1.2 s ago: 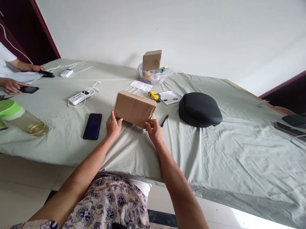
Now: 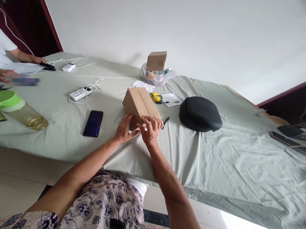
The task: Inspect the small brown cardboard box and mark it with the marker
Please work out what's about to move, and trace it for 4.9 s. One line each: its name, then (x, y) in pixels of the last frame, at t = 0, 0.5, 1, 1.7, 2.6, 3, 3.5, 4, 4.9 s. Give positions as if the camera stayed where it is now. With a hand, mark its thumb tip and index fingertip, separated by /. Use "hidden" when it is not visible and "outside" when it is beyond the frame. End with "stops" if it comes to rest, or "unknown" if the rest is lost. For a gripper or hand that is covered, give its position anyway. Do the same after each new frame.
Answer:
small brown cardboard box with scribbles: (141, 107) (144, 106) (144, 108) (143, 110) (135, 106) (138, 108) (141, 109) stops
left hand: (138, 128)/(132, 115) (136, 128)/(133, 117) (133, 127)/(133, 119) (132, 124)/(130, 124) (124, 115)/(123, 122) (126, 115)/(124, 123) (124, 114)/(120, 120) (121, 114)/(122, 117) (118, 112)/(123, 110)
right hand: (137, 123)/(140, 118) (144, 122)/(141, 118) (147, 121)/(150, 115) (155, 119)/(150, 124) (137, 129)/(141, 117) (143, 128)/(145, 118) (162, 119)/(161, 117) (165, 119)/(160, 116) (152, 120)/(158, 117)

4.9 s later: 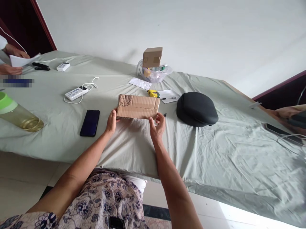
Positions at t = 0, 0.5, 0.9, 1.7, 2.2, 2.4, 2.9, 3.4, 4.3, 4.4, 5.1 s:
black marker: (164, 116) (164, 116) (164, 116) (164, 116) (164, 116) (164, 116) (164, 116) (161, 119) (161, 116) (148, 116) (127, 126)
left hand: (115, 110)/(119, 109) (129, 117)/(119, 110) (125, 115)/(116, 109) (120, 112)/(117, 110) (119, 111)/(114, 108) (120, 111)/(115, 107) (123, 113)/(119, 110) (124, 114)/(118, 106) (125, 113)/(123, 106) (126, 114)/(123, 105) (127, 118)/(122, 104)
right hand: (149, 117)/(155, 114) (137, 118)/(155, 112) (150, 117)/(151, 114) (150, 117)/(152, 114) (152, 118)/(153, 115) (149, 122)/(150, 119) (157, 121)/(155, 117) (157, 123)/(157, 122) (164, 117)/(168, 115) (157, 120)/(159, 118) (128, 128)/(128, 126)

